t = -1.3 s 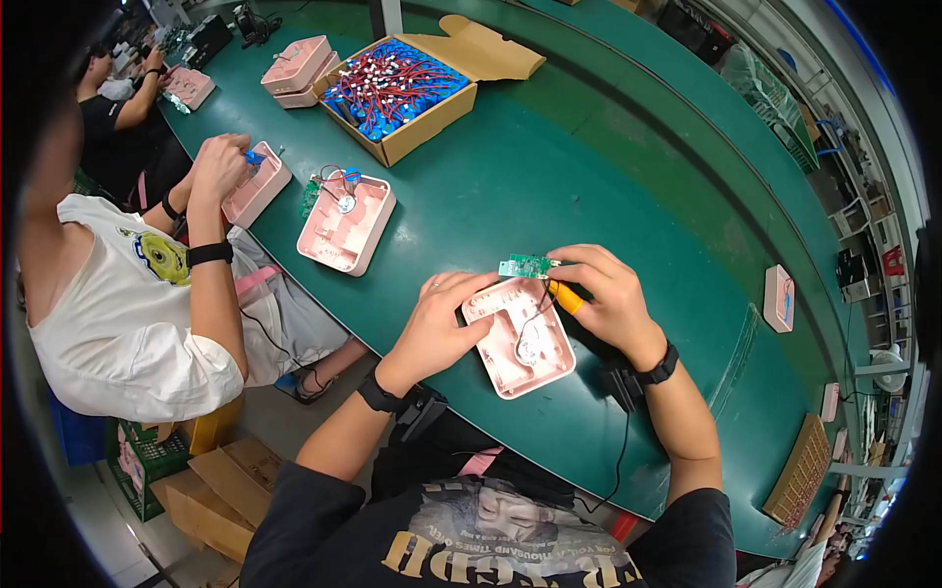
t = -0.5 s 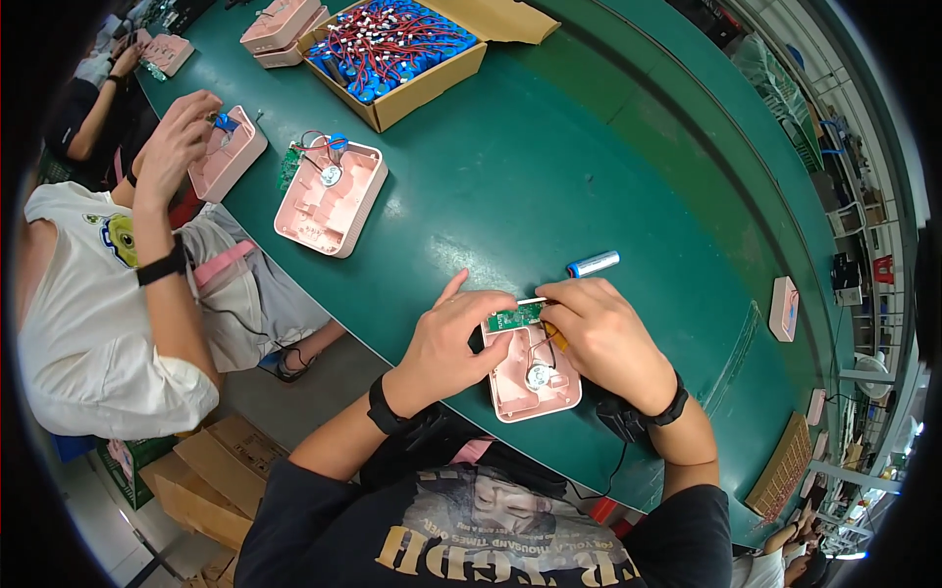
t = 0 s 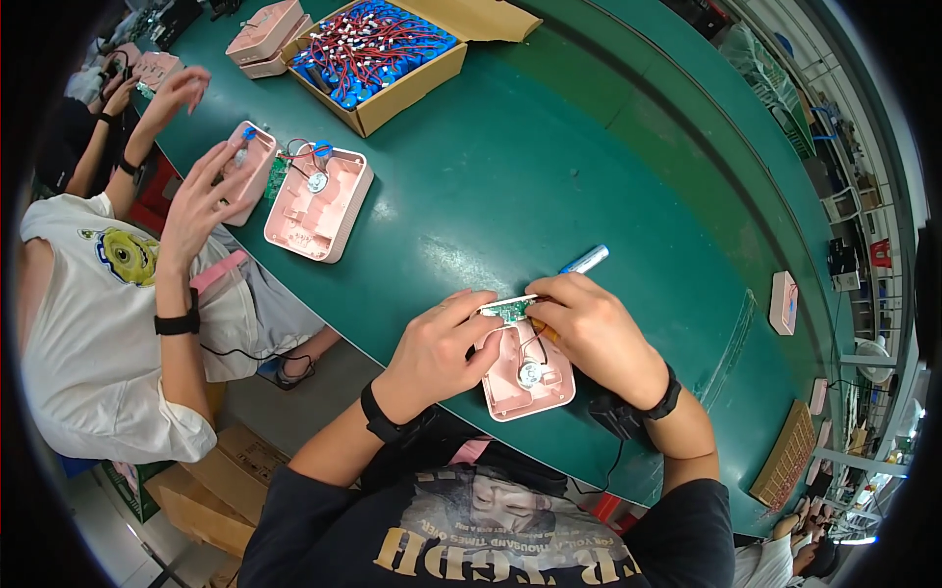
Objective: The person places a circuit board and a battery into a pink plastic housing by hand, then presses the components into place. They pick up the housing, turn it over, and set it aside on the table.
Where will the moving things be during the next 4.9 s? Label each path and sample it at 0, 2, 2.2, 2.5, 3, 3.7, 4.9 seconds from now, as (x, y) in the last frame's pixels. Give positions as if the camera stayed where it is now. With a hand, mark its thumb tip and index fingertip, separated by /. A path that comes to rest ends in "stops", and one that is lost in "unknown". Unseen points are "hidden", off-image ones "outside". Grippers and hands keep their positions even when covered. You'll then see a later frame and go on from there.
pink plastic housing: (525, 362) (475, 300) (474, 298) (475, 300) (478, 302) (472, 278) (537, 235)
green circuit board: (508, 312) (453, 261) (453, 261) (452, 260) (455, 261) (449, 254) hidden
blue cylindrical battery: (586, 262) (487, 273) (486, 275) (488, 279) (495, 290) (493, 258) hidden
left hand: (492, 335)/(496, 323) (440, 286)/(438, 278) unknown
right hand: (540, 329)/(535, 314) (507, 289)/(482, 247) (508, 302)/(484, 265) (513, 297)/(489, 260) (519, 290)/(499, 255) (486, 331)/(499, 249) (565, 191)/(514, 211)

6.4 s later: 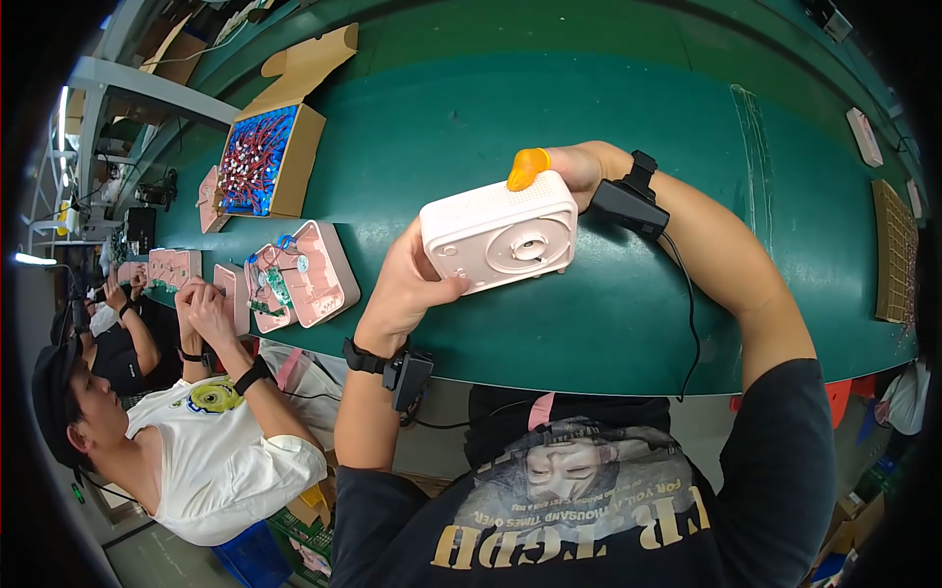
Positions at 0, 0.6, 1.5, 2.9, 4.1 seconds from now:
pink plastic housing: (499, 235) (505, 217) (518, 154) (655, 77) (655, 77)
pink plastic housing: (319, 273) (319, 273) (319, 273) (481, 277) (491, 285)
green circuit board: (278, 285) (278, 285) (278, 285) (436, 240) (440, 214)
blue cylindrical battery: hidden hidden (527, 128) (687, 56) (687, 56)
blue cylindrical battery: (286, 243) (286, 243) (286, 243) (489, 208) hidden
left hand: (469, 283)/(460, 209) (472, 273)/(465, 200) (431, 253)/(400, 223) (442, 250)/(433, 241) (461, 300)/(416, 265)
right hand: (503, 175)/(484, 228) (507, 167)/(485, 218) (578, 193)/(537, 115) (483, 240)/(455, 211) (494, 213)/(476, 207)

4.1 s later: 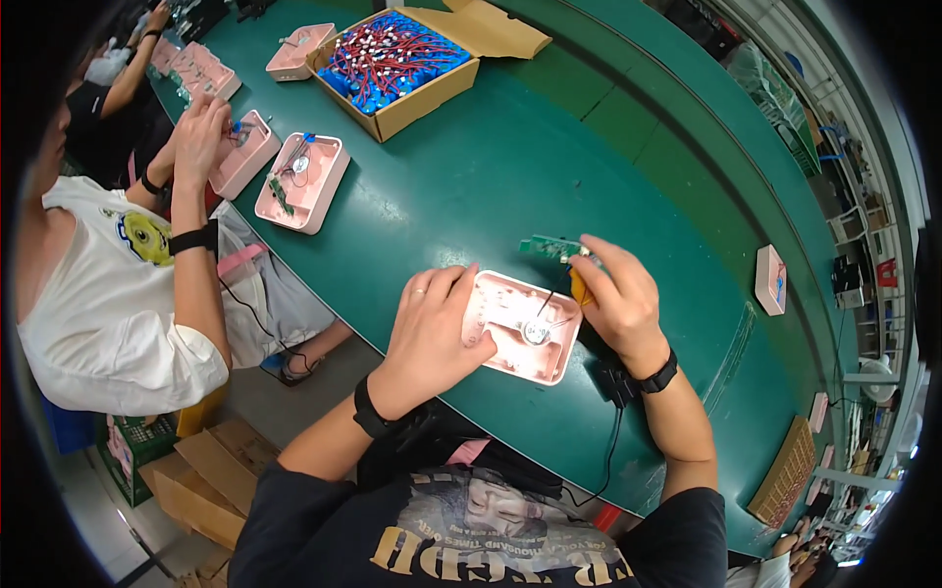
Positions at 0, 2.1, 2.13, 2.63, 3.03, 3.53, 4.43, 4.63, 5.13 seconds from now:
pink plastic housing: (521, 328) (494, 318) (489, 316) (420, 296) (401, 291) (402, 289) (678, 188) (670, 197) (670, 197)
pink plastic housing: (302, 182) (302, 182) (302, 182) (302, 182) (302, 182) (302, 182) (453, 277) (470, 308) (464, 310)
green circuit board: (552, 248) (473, 305) (472, 302) (448, 294) (443, 293) (448, 293) hidden hidden hidden
green circuit board: (281, 197) (281, 197) (281, 197) (281, 197) (281, 197) (281, 197) (281, 197) (281, 197) (475, 276)
blue cylindrical battery: hidden (543, 270) (540, 271) (409, 255) (392, 267) (423, 274) (631, 189) (676, 173) (676, 173)
blue cylindrical battery: (305, 146) (305, 146) (305, 146) (305, 146) (305, 146) (305, 146) (305, 146) (305, 146) (501, 321)
left hand: (486, 322)/(470, 264) (463, 332)/(456, 328) (462, 332)/(456, 327) (444, 328)/(443, 319) (443, 326)/(441, 318) (450, 328)/(445, 322) (422, 329)/(411, 279) (444, 342)/(433, 289) (458, 285)/(453, 253)
right hand: (572, 276)/(571, 263) (559, 321)/(552, 295) (555, 323)/(550, 297) (511, 340)/(507, 305) (514, 337)/(498, 304) (477, 394)/(503, 319) (649, 230)/(676, 195) (525, 358)/(512, 304) (504, 338)/(501, 309)

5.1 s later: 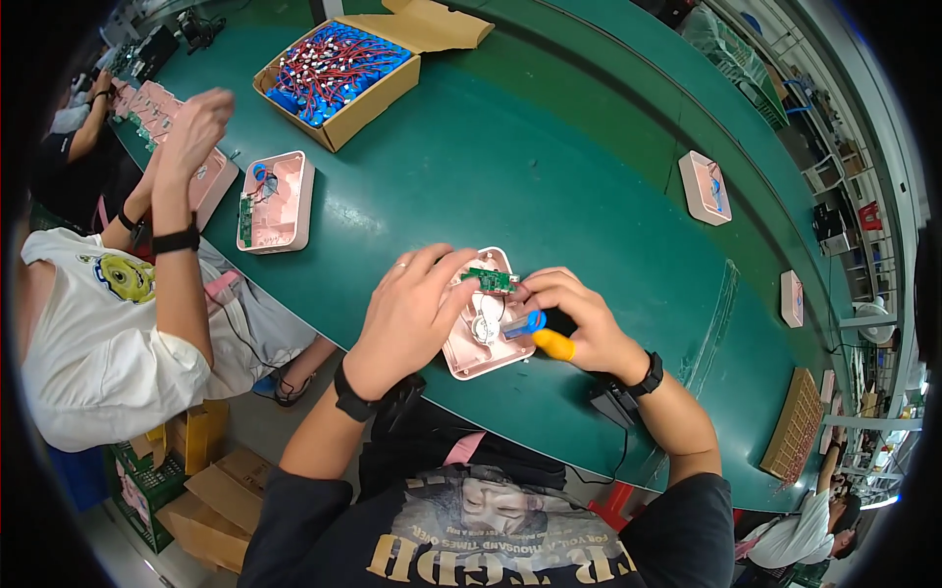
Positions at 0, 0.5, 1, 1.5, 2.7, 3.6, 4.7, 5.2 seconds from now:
pink plastic housing: (486, 316) (488, 320) (489, 322) (501, 328) (503, 349) (488, 316) (459, 317) (449, 310)
green circuit board: (489, 279) (507, 291) (506, 293) (535, 266) (489, 303) (468, 276) (439, 284) (424, 284)
blue cylindrical battery: (525, 323) (579, 290) hidden hidden hidden (518, 251) (518, 251) (500, 244)
left hand: (476, 292)/(464, 260) (488, 287)/(493, 269) (492, 292)/(491, 282) (465, 324)/(465, 272) (478, 319)/(477, 309) (452, 297)/(451, 286) (427, 300)/(419, 295) (408, 300)/(402, 294)
right hand: (528, 338)/(521, 310) (562, 297)/(559, 270) (524, 322)/(518, 300) (551, 292)/(550, 276) (527, 316)/(515, 303) (532, 355)/(516, 335) (483, 314)/(479, 279) (488, 259)/(479, 233)

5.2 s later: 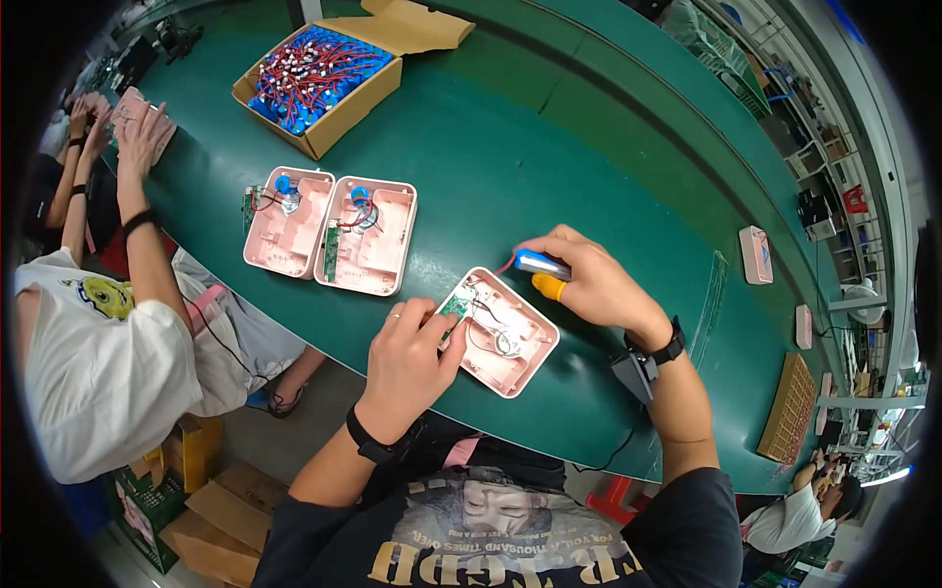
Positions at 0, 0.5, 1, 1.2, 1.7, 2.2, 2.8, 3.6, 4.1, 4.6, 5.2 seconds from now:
pink plastic housing: (496, 332) (481, 323) (474, 325) (476, 323) (491, 326) (495, 329) (507, 324) (576, 233) (676, 160) (712, 188) (712, 188)
pink plastic housing: (367, 235) (367, 235) (367, 235) (367, 235) (367, 235) (367, 235) (367, 235) (374, 231) (457, 278) (461, 286) (468, 294)
green circuit board: (459, 304) (461, 305) (461, 309) (467, 302) hidden hidden hidden (553, 204) hidden hidden hidden
green circuit board: (331, 251) (331, 251) (331, 251) (331, 251) (331, 251) (331, 251) (331, 251) (331, 251) (331, 251) (437, 272) (459, 272)
blue cylindrical battery: (542, 265) (518, 312) (512, 309) (512, 310) (511, 308) (502, 301) (504, 300) (603, 223) (660, 209) (725, 196) (725, 196)
blue cylindrical battery: (361, 197) (361, 197) (361, 197) (361, 197) (361, 197) (361, 197) (361, 197) (361, 197) (361, 197) (510, 233) hidden
left hand: (456, 326)/(449, 320) (463, 328)/(454, 322) (464, 328)/(454, 322) (463, 313)/(457, 298) (474, 282)/(469, 279) (471, 278)/(463, 274) (473, 280)/(464, 276) (404, 302)/(384, 291) (428, 331)/(415, 309) (418, 274)/(410, 268) (451, 257)/(444, 255)
right hand: (534, 281)/(521, 254) (517, 323)/(510, 295) (522, 315)/(508, 295) (523, 315)/(508, 296) (536, 322)/(523, 301) (519, 319)/(502, 298) (490, 307)/(485, 265) (572, 270)/(590, 197) (659, 162)/(688, 145) (497, 261)/(480, 228) (499, 279)/(481, 262)

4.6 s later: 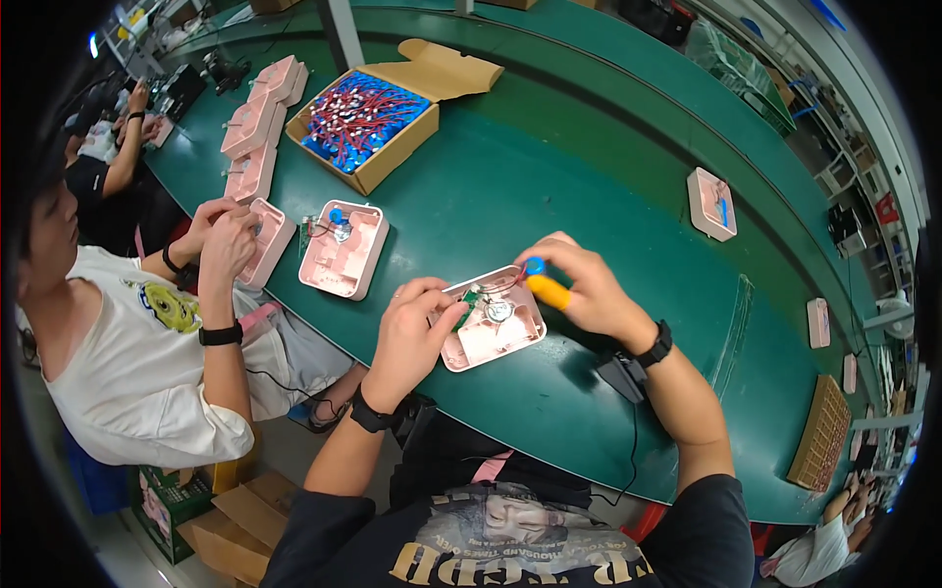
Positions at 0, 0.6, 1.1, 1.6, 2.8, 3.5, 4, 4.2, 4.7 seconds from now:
pink plastic housing: (492, 318) (498, 326) (506, 333) (513, 356) (514, 363) (515, 363) (519, 359) (511, 358) (511, 351)
green circuit board: (469, 304) (488, 304) (517, 254) (492, 315) (503, 318) (504, 318) (503, 318) (493, 318) (490, 312)
blue cylindrical battery: (534, 268) hidden hidden (556, 264) (556, 264) (556, 264) (557, 256) (542, 293) (554, 282)
left hand: (452, 306)/(445, 300) (482, 291)/(476, 289) (469, 344)/(455, 304) (491, 337)/(483, 304) (494, 340)/(486, 329) (497, 341)/(490, 327) (493, 341)/(483, 332) (484, 342)/(473, 335) (481, 336)/(469, 334)
right hand: (523, 294)/(508, 264) (527, 312)/(509, 295) (544, 280)/(541, 266) (529, 322)/(521, 309) (533, 335)/(529, 325) (538, 335)/(532, 326) (550, 314)/(537, 297) (558, 299)/(539, 284) (551, 299)/(539, 289)

